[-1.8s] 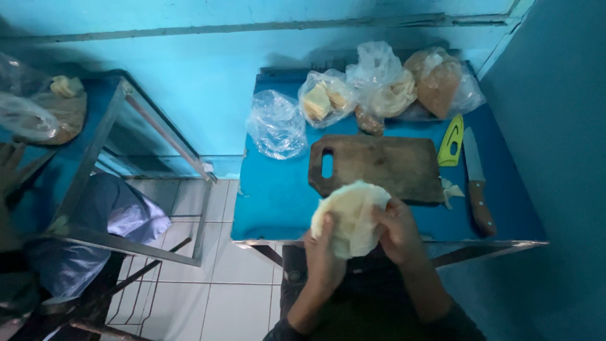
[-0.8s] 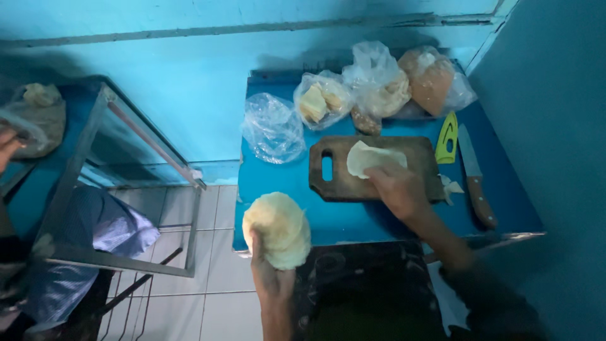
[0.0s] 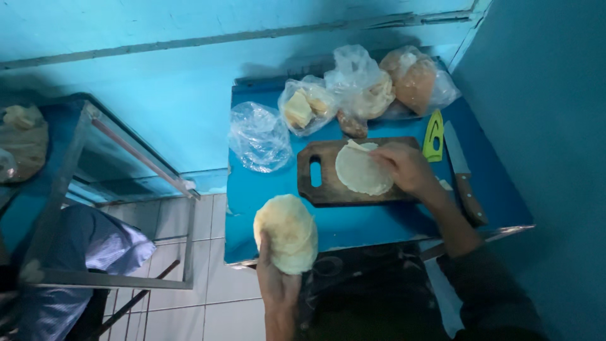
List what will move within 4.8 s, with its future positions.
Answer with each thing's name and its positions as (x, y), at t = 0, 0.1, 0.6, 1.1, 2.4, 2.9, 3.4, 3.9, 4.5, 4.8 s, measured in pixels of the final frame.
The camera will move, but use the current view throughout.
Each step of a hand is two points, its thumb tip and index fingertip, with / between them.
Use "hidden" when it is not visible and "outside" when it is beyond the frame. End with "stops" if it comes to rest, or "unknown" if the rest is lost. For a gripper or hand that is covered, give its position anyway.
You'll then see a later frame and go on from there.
stack of round pastry wrappers: (286, 233) (294, 231) (292, 231) (304, 223) (332, 217) (342, 222) (345, 219) (346, 220) (346, 220) (348, 225)
thin round pastry wrapper: (365, 168) (364, 167) (362, 165) (353, 170) stops
left hand: (261, 235)/(277, 221) (266, 231)/(285, 217) (265, 234)/(281, 218) (271, 226)/(294, 208) (334, 238)/(305, 210) (332, 232)/(345, 230) (340, 231)/(351, 226) (340, 231)/(355, 230) (337, 230)/(352, 228) (334, 230)/(342, 223)
right hand: (380, 157)/(375, 148) (385, 155)/(379, 145) (343, 184)/(345, 182) (362, 185)/(362, 161) (349, 233)/(343, 230) (350, 230)/(346, 227) (354, 233)/(349, 227) (358, 225)/(352, 224) (364, 220)/(356, 222) (370, 217)/(363, 217)

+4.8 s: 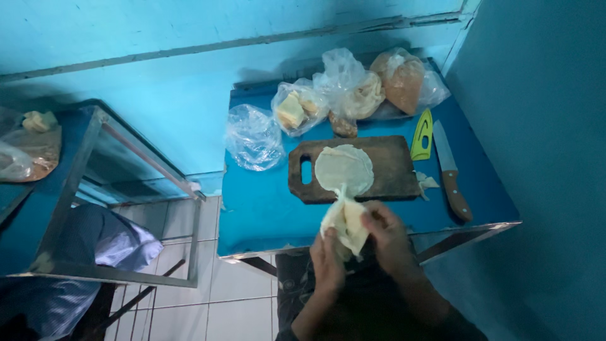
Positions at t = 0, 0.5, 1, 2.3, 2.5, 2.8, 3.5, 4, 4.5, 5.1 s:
left hand: (330, 228)/(339, 222) (319, 223)/(337, 212) (351, 234)/(341, 210) (337, 238)/(340, 228) (335, 235)/(337, 224) (344, 242)/(337, 224) (347, 241)/(337, 219) (338, 235)/(334, 221) (343, 238)/(338, 221) (345, 242)/(338, 232)
right hand: (364, 215)/(358, 215) (348, 232)/(347, 220) (362, 217)/(352, 211) (355, 243)/(356, 229) (346, 249)/(349, 235) (348, 240)/(347, 228) (353, 237)/(351, 227) (353, 230)/(351, 226) (347, 239)/(347, 231) (349, 237)/(347, 232)

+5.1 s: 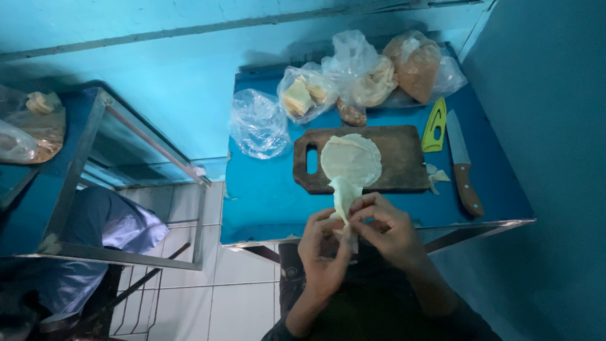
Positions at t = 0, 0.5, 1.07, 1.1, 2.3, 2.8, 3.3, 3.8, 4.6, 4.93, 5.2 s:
stack of round pastry wrappers: (346, 207) (345, 216) (343, 213) (345, 214) (348, 217) (337, 226) (322, 220) (266, 219) (286, 211) (313, 201) (321, 201)
thin round pastry wrapper: hidden hidden hidden hidden hidden (352, 229) (356, 221) (414, 142) (356, 160) stops
left hand: (349, 233)/(342, 223) (336, 224)/(335, 222) (335, 223)/(336, 220) (335, 223)/(335, 219) (333, 221)/(328, 213) (331, 215)/(331, 207) (304, 211)/(308, 203) (244, 218)/(249, 202) (259, 218)/(273, 201) (289, 211)/(308, 192) (293, 211)/(315, 188)
right hand: (353, 228)/(352, 223) (363, 215)/(358, 214) (356, 228)/(356, 220) (357, 227)/(356, 220) (358, 209)/(361, 197) (356, 208)/(362, 199) (368, 204)/(347, 195) (422, 132)/(418, 128) (363, 189)/(358, 178) (337, 221)/(338, 202) (331, 224)/(332, 208)

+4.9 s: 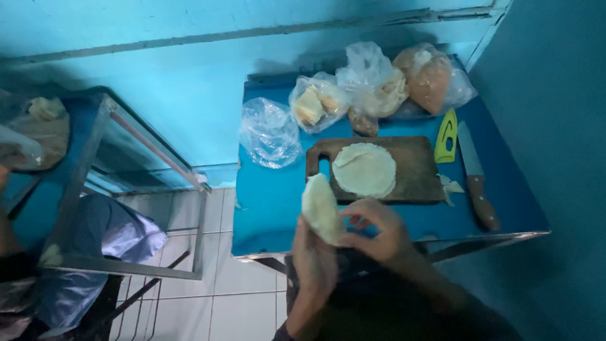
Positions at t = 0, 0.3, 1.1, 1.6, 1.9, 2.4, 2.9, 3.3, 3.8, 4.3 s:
stack of round pastry wrappers: (322, 210) (331, 212) (335, 211) (336, 209) (337, 213) (344, 223) (292, 209) (283, 211) stops
thin round pastry wrapper: hidden hidden hidden hidden hidden (361, 214) (429, 200) (332, 221) (337, 223) (340, 212)
left hand: (297, 220)/(315, 201) (301, 221)/(323, 197) (313, 221)/(321, 196) (349, 226)/(321, 195) (337, 221)/(314, 191) (336, 232)/(318, 197) (273, 210)/(256, 183) (283, 219)/(308, 192) (296, 224)/(332, 201) (289, 204)/(339, 187)
right hand: (346, 231)/(348, 212) (340, 234)/(341, 218) (339, 228)/(339, 222) (347, 224)/(345, 218) (350, 214)/(346, 212) (361, 210)/(355, 186) (442, 187)/(430, 182) (341, 249)/(335, 227) (359, 228)/(356, 216) (343, 245)/(342, 237)

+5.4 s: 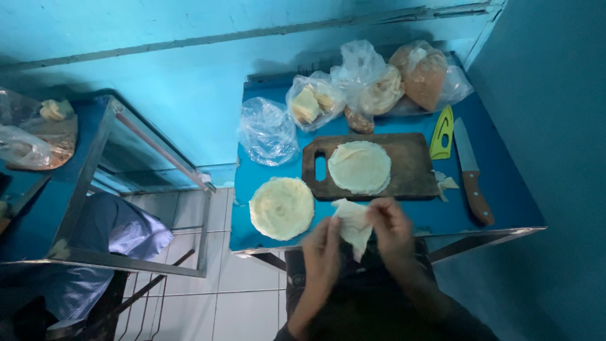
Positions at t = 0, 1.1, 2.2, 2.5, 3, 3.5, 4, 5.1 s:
thin round pastry wrapper: (353, 224) (353, 230) (389, 231) (439, 187) (357, 165) stops
thin round pastry wrapper: hidden hidden (328, 240) (258, 242) (257, 255) (264, 253) (265, 256) (272, 255)
left hand: (339, 220)/(348, 226) (345, 227)/(329, 202) (292, 230)/(282, 206) (242, 238)/(233, 220) (239, 249)/(233, 235) (246, 245)/(245, 234) (248, 247)/(245, 236) (255, 244)/(253, 234)
right hand: (371, 209)/(366, 207) (371, 226)/(370, 206) (413, 217)/(394, 212) (453, 164)/(441, 163) (364, 184)/(360, 171) (369, 169)/(368, 160) (360, 169)/(360, 162) (380, 162)/(390, 159)

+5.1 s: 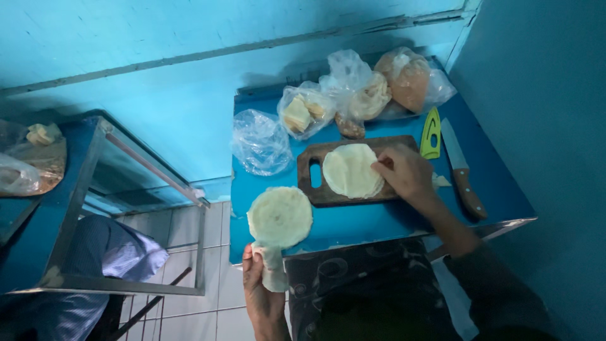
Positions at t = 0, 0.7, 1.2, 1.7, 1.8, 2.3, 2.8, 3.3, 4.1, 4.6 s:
thin round pastry wrapper: (272, 267) (273, 267) (273, 268) (294, 267) (318, 259) (356, 184) (352, 166) stops
left hand: (255, 256)/(252, 247) (256, 257)/(255, 247) (256, 260)/(253, 250) (287, 251)/(283, 234) (313, 248)/(307, 228) (334, 177)/(330, 159) (327, 151)/(324, 141) (320, 152)/(319, 142) (326, 185)/(331, 178) (330, 187)/(330, 185)
right hand: (373, 166)/(382, 162) (338, 187)/(343, 179) (336, 171)/(342, 169) (323, 232)/(313, 193) (338, 257)/(311, 202) (371, 170)/(366, 163) (355, 147)/(352, 136) (350, 139)/(357, 137) (364, 181)/(365, 176) (372, 183)/(370, 181)

